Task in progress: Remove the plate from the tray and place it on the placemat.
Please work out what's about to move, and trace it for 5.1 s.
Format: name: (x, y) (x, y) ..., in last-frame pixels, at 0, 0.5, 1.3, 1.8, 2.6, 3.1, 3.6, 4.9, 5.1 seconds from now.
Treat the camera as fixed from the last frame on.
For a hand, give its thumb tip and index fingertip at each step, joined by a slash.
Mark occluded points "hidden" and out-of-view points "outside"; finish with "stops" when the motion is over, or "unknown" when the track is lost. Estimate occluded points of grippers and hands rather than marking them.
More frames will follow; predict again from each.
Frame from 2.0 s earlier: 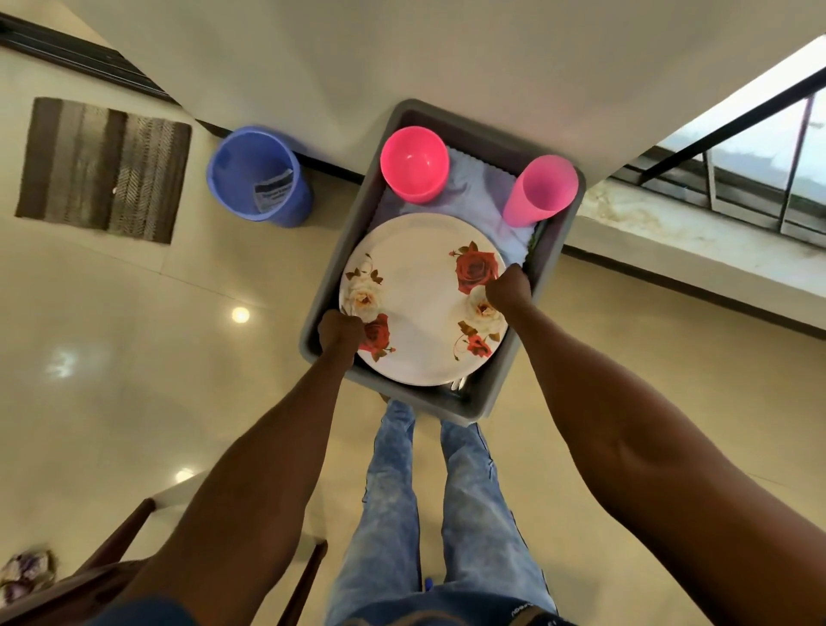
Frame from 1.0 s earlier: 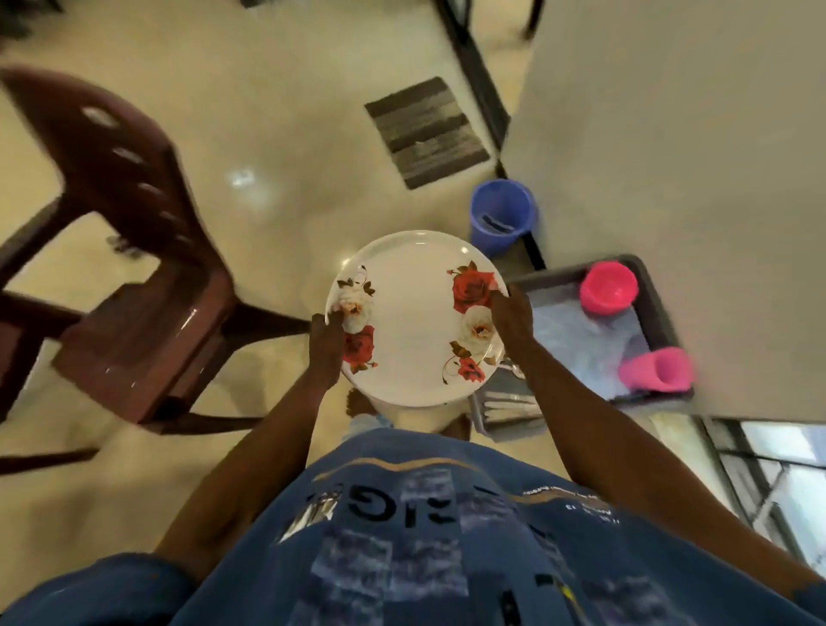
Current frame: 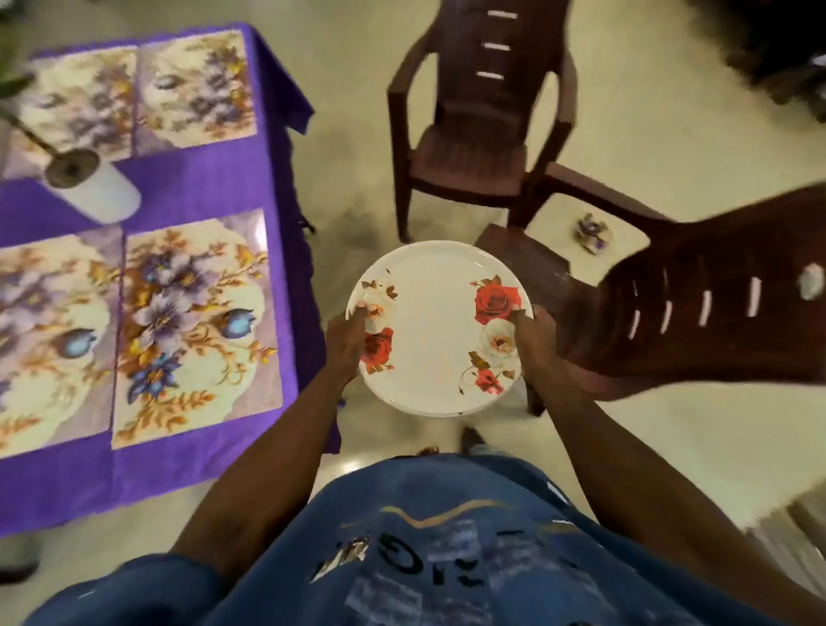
white plate with rose pattern: (439, 328) (348, 304) (242, 244) (226, 173) (216, 163) (216, 158) (208, 151) (208, 305) (216, 308)
left hand: (363, 306)/(371, 318) (268, 330)/(267, 339) (160, 284)/(169, 299) (175, 214)/(182, 229) (189, 206)/(203, 224) (195, 206)/(199, 225) (185, 205)/(192, 217) (206, 384)/(212, 388) (215, 384)/(221, 395)
right hand: (512, 308)/(509, 310) (392, 250)/(396, 251) (277, 189)/(279, 193) (243, 122)/(247, 131) (214, 118)/(223, 127) (219, 112)/(221, 111) (209, 98)/(212, 102) (194, 244)/(191, 248) (197, 247)/(196, 250)

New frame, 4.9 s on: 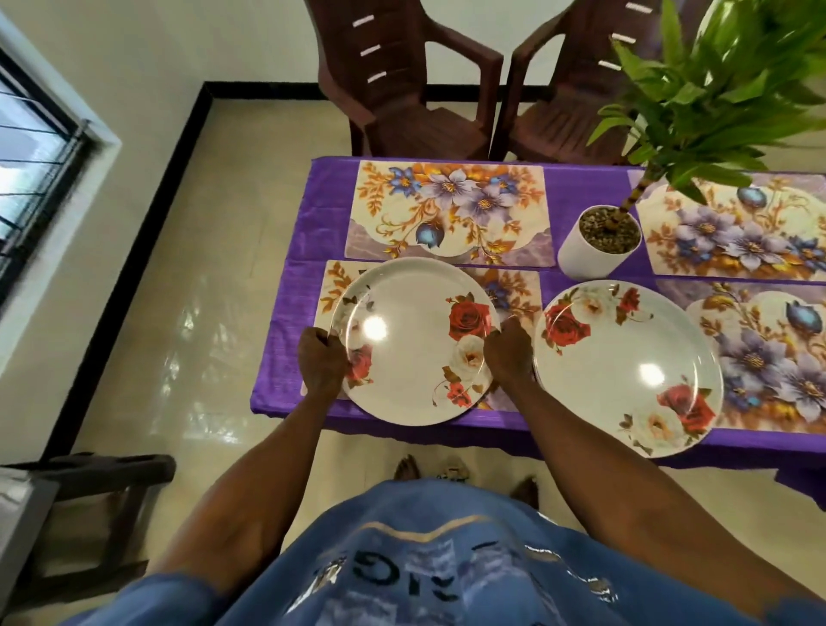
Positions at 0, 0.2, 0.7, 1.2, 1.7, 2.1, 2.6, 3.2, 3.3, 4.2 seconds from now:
left hand: (331, 334)/(327, 338) (332, 341)/(324, 344) (339, 333)/(330, 339) (340, 330)/(334, 339) (346, 330)/(339, 342) (349, 330)/(343, 338) (387, 323)/(374, 326) (584, 359)/(562, 344) (575, 363)/(547, 350) (552, 360)/(532, 353)
right hand: (498, 332)/(500, 327) (495, 335)/(499, 331) (497, 334)/(496, 333) (500, 328)/(501, 327) (504, 327)/(511, 326) (506, 328)/(515, 334) (503, 331)/(518, 320) (697, 372)/(700, 364) (706, 381)/(720, 368) (726, 382)/(735, 372)

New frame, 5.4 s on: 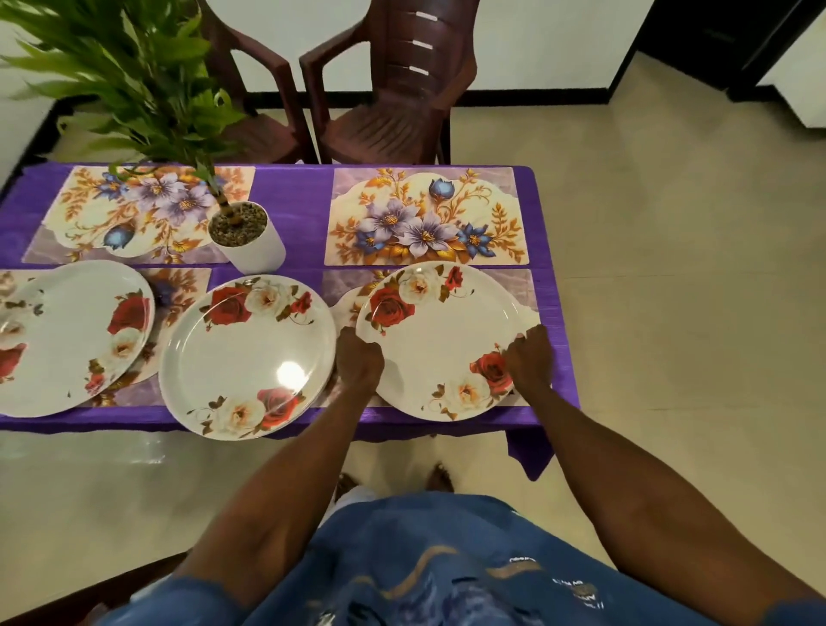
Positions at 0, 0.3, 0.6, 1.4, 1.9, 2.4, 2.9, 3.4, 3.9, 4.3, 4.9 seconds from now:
white plate with rose pattern: (441, 341) (436, 337) (436, 338) (435, 337) (439, 339) (411, 350) stops
white plate with rose pattern: (248, 356) (248, 356) (248, 356) (248, 356) (248, 356) (248, 356) (249, 356) (253, 357) (288, 342) (480, 327) (691, 321)
left hand: (375, 336)/(371, 330) (372, 335)/(363, 331) (373, 340)/(357, 335) (366, 344)/(355, 337) (360, 343)/(358, 341) (349, 340)/(347, 340) (188, 360)/(167, 353) (181, 365)/(166, 356) (190, 333)/(190, 332) (399, 294)/(386, 296) (621, 280)/(608, 282)
right hand: (523, 340)/(529, 336) (515, 335)/(521, 333) (511, 330)/(515, 330) (506, 335)/(518, 328) (512, 333)/(519, 331) (491, 326)/(515, 317) (309, 366)/(323, 350) (319, 363)/(340, 347) (370, 345)/(380, 347) (577, 342)/(580, 350) (803, 345)/(804, 353)

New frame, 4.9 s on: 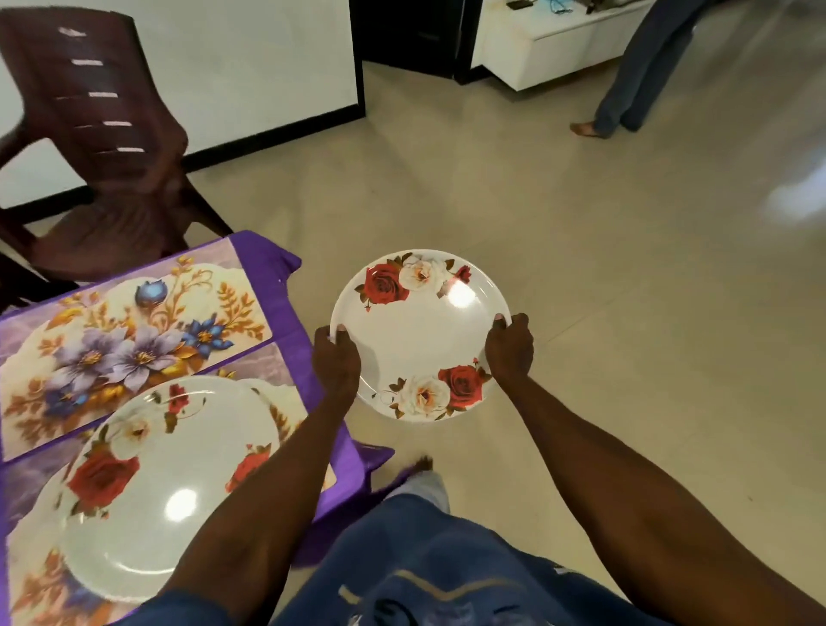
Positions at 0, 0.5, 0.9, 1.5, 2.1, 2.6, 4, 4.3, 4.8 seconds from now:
white plate with rose pattern: (421, 334) (397, 233) (301, 185) (185, 193) (139, 275) (125, 303) (127, 309) (86, 311) outside
left hand: (337, 329)/(334, 331) (328, 233)/(325, 241) (241, 197)/(242, 211) (175, 224)/(179, 240) (192, 286)/(209, 307) (197, 284)/(206, 297) (196, 287)/(212, 291) (158, 292)/(173, 297) outside
right hand: (502, 318)/(512, 320) (456, 207)/(466, 213) (338, 146)/(348, 154) (171, 146)/(173, 153) (52, 252)/(56, 260) (26, 312)/(29, 322) (27, 333)/(18, 344) outside outside

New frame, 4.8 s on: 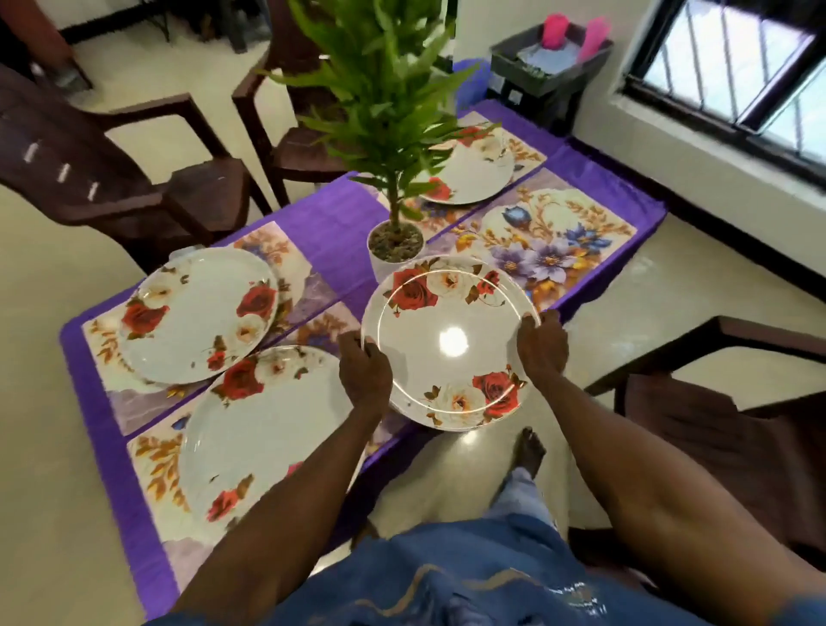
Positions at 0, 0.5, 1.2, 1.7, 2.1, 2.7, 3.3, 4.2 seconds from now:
white plate with rose pattern: (450, 342) (536, 268) (518, 258) (520, 254) (527, 250) stops
left hand: (364, 341)/(362, 339) (476, 285)/(469, 279) (471, 276)/(462, 272) (481, 266)/(459, 266) (481, 264)/(461, 263) (483, 265)/(462, 268) (482, 264)/(457, 270) (309, 447)/(292, 447)
right hand: (532, 315)/(541, 316) (608, 248)/(600, 237) (580, 231)/(572, 220) (582, 222)/(578, 217) (586, 220)/(585, 222) (585, 218)/(587, 221) (582, 219)/(595, 209) (405, 350)/(399, 345)

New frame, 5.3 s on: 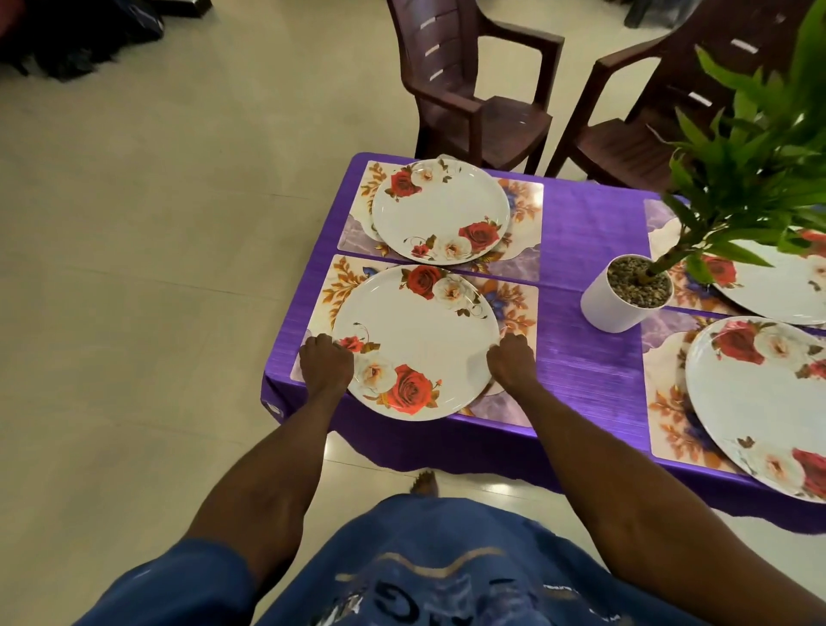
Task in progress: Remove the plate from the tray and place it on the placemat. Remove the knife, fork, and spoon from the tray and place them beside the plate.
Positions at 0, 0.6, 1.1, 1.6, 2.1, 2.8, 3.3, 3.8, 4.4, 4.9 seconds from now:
left hand: (342, 341)/(330, 342) (335, 341)/(330, 346) (339, 340)/(324, 338) (532, 367)/(528, 354) outside outside outside outside outside outside
right hand: (493, 348)/(501, 343) (495, 350)/(503, 346) (490, 345)/(501, 347) (595, 389)/(597, 378) outside outside outside outside outside outside

